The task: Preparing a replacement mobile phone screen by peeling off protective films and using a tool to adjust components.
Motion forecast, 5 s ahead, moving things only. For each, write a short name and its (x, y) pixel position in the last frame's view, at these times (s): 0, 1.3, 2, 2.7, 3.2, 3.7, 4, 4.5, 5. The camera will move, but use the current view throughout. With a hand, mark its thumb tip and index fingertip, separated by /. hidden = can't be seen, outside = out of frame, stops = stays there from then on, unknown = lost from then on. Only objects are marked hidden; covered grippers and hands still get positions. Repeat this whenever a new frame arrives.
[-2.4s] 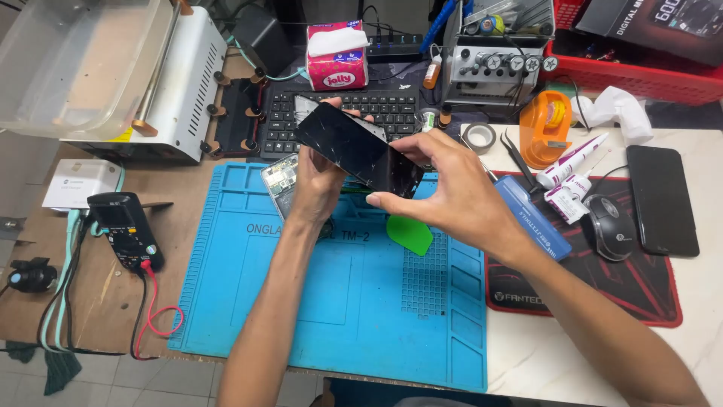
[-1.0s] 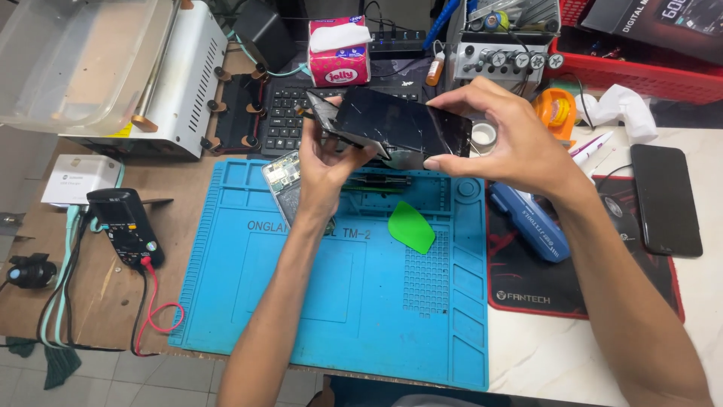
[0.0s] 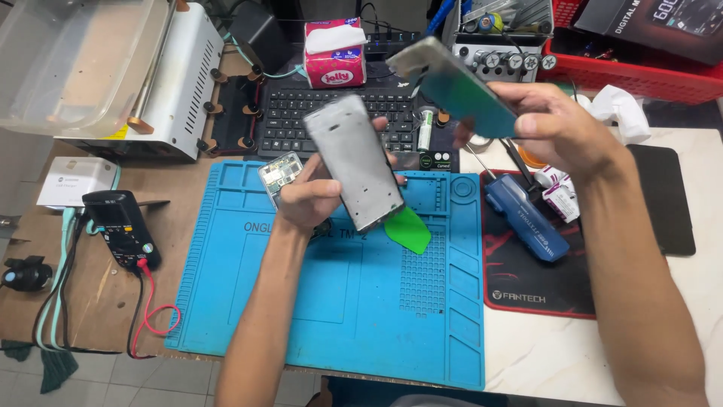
phone screen panel with orange flex cable: (454, 87) (380, 164) (399, 188) (351, 141) (351, 139) (352, 140) (352, 140) (350, 139) (359, 143)
black-rimmed silver phone frame: (355, 163) (400, 232) stops
left hand: (339, 186)/(373, 119) (376, 149)/(379, 135) (393, 168)/(402, 153) (379, 138)/(373, 111) (379, 140)/(373, 111) (374, 148)/(353, 97) (373, 149)/(355, 99) (368, 148)/(355, 100) (379, 155)/(365, 107)
right hand: (518, 131)/(452, 106) (397, 208)/(371, 165) (423, 144)/(422, 138) (407, 139)/(409, 142) (424, 123)/(425, 129) (461, 89)/(462, 105) (478, 75)/(480, 93) (449, 96)/(443, 111) (430, 145)/(427, 148)

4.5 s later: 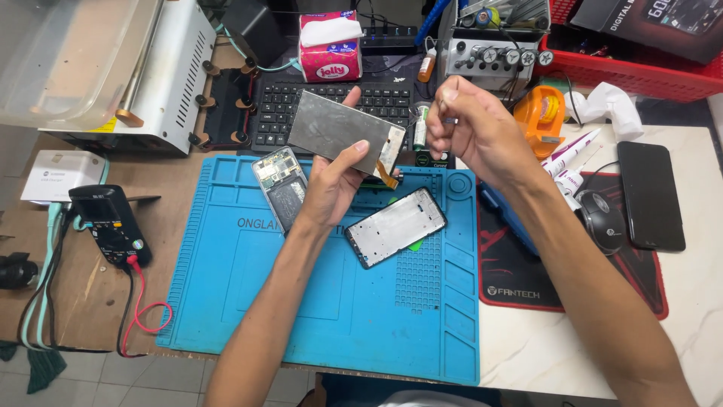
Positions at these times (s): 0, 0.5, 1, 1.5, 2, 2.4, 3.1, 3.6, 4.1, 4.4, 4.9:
phone screen panel with orange flex cable: (346, 135) (354, 139) (355, 139) (358, 143) (360, 145) (351, 140) (345, 139) (354, 142) (362, 142) (356, 139) (350, 143)
left hand: (365, 143)/(350, 95) (375, 151)/(361, 102) (376, 151)/(366, 97) (382, 159)/(373, 100) (383, 164)/(378, 107) (369, 156)/(360, 100) (368, 155)/(358, 97) (384, 154)/(388, 134) (389, 162)/(395, 127) (380, 161)/(374, 106) (371, 161)/(367, 101)
right hand: (446, 91)/(440, 107) (426, 141)/(424, 144) (432, 133)/(441, 132) (454, 95)/(454, 114) (427, 114)/(426, 126) (421, 155)/(415, 146) (416, 142)/(409, 139) (416, 161)/(414, 161) (418, 168)/(426, 167) (415, 163)/(422, 162) (432, 141)/(437, 159)

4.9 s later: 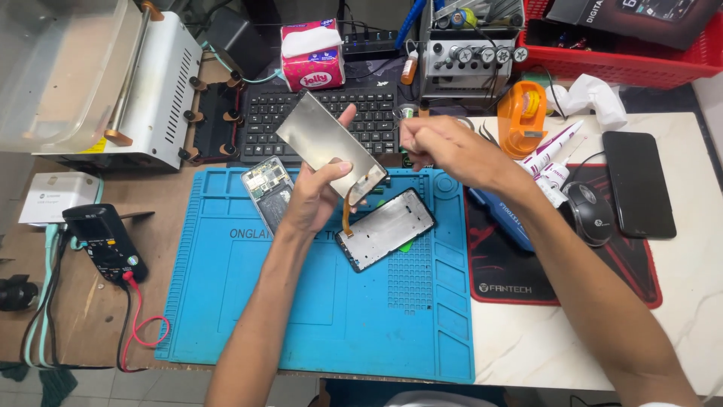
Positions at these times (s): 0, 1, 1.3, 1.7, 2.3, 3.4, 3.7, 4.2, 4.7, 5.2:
phone screen panel with orange flex cable: (331, 148) (342, 150) (343, 149) (334, 146) (332, 148) (341, 153) (340, 153) (339, 152) (346, 155) (353, 158)
left hand: (352, 166)/(347, 106) (379, 162)/(387, 153) (378, 162)/(381, 141) (363, 156)/(355, 112) (353, 156)/(334, 102) (358, 170)/(351, 108) (358, 171)/(352, 108) (358, 169)/(352, 108) (368, 175)/(362, 113) (373, 179)/(370, 128)
right hand: (411, 143)/(416, 159) (397, 172)/(405, 172) (398, 169)/(405, 169) (395, 155)/(401, 158) (390, 144)/(396, 139) (400, 127)/(397, 132) (410, 117)/(407, 121) (400, 122)/(399, 128) (409, 136)/(406, 135) (414, 171)/(419, 174)

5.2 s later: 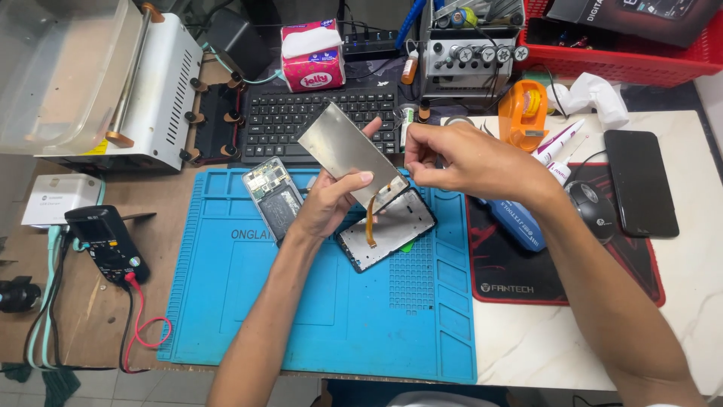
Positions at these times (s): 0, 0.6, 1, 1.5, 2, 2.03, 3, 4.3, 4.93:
phone screen panel with orange flex cable: (352, 157) (318, 146) (319, 146) (334, 148) (331, 145) (331, 144) (348, 154) (333, 151) (342, 152)
left hand: (372, 178)/(370, 127) (334, 159)/(328, 100) (335, 161)/(329, 100) (354, 166)/(348, 113) (351, 160)/(343, 107) (351, 160)/(344, 107) (380, 171)/(386, 158) (356, 173)/(347, 109) (365, 164)/(369, 155)
right hand: (413, 170)/(418, 173) (393, 170)/(388, 150) (388, 168)/(382, 169) (385, 158)/(382, 158) (395, 143)/(390, 143) (395, 143)/(389, 142) (393, 168)/(399, 170) (382, 159)/(384, 160) (394, 165)/(400, 166)

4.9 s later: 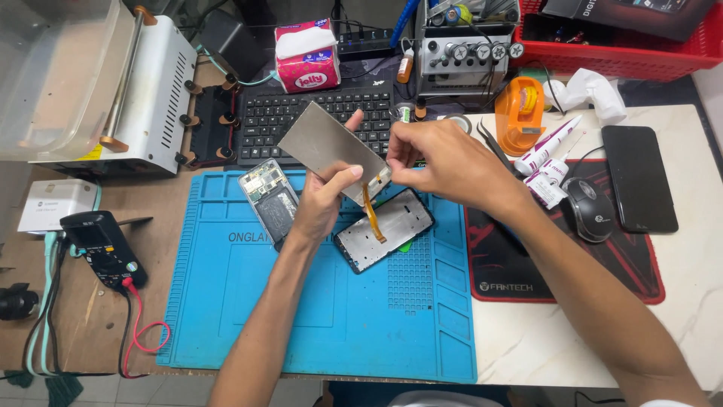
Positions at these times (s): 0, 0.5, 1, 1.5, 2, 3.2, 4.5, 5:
left hand: (361, 165)/(364, 156) (364, 168)/(366, 158) (358, 170)/(351, 125) (349, 165)/(338, 115) (358, 170)/(351, 124) (359, 159)/(346, 121) (367, 174)/(368, 137) (373, 172)/(379, 159)
right hand: (389, 166)/(396, 166) (397, 170)/(402, 171) (391, 168)/(398, 166) (390, 151)/(398, 152) (394, 169)/(393, 173) (392, 157)/(396, 155) (379, 133)/(381, 146) (394, 163)/(394, 164)

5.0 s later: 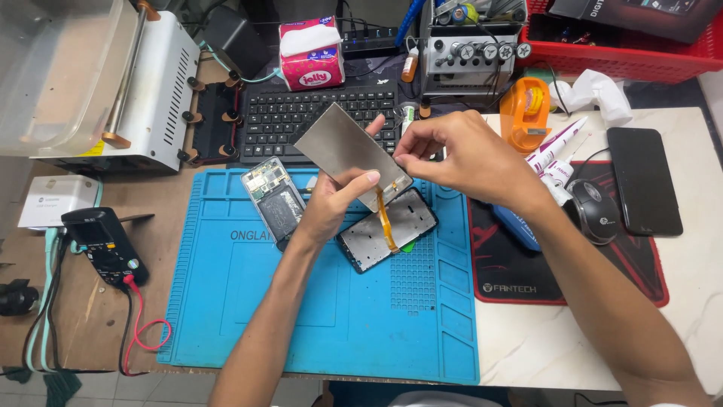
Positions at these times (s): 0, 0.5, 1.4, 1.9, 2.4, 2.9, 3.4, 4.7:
phone screen panel with orange flex cable: (352, 157) (349, 154) (346, 152) (346, 155) (340, 149) (343, 152) (344, 153) (362, 158)
left hand: (380, 172)/(385, 159) (381, 166)/(385, 142) (370, 168)/(364, 125) (387, 166)/(390, 143) (363, 161)/(353, 112) (366, 166)/(354, 111) (370, 166)/(360, 121) (387, 168)/(379, 123)
right hand: (401, 163)/(401, 164) (401, 154)/(407, 156) (400, 160)/(398, 162) (399, 168)/(406, 164) (379, 160)/(373, 151) (374, 157)/(374, 161) (374, 152)/(374, 159) (378, 139)/(400, 164)

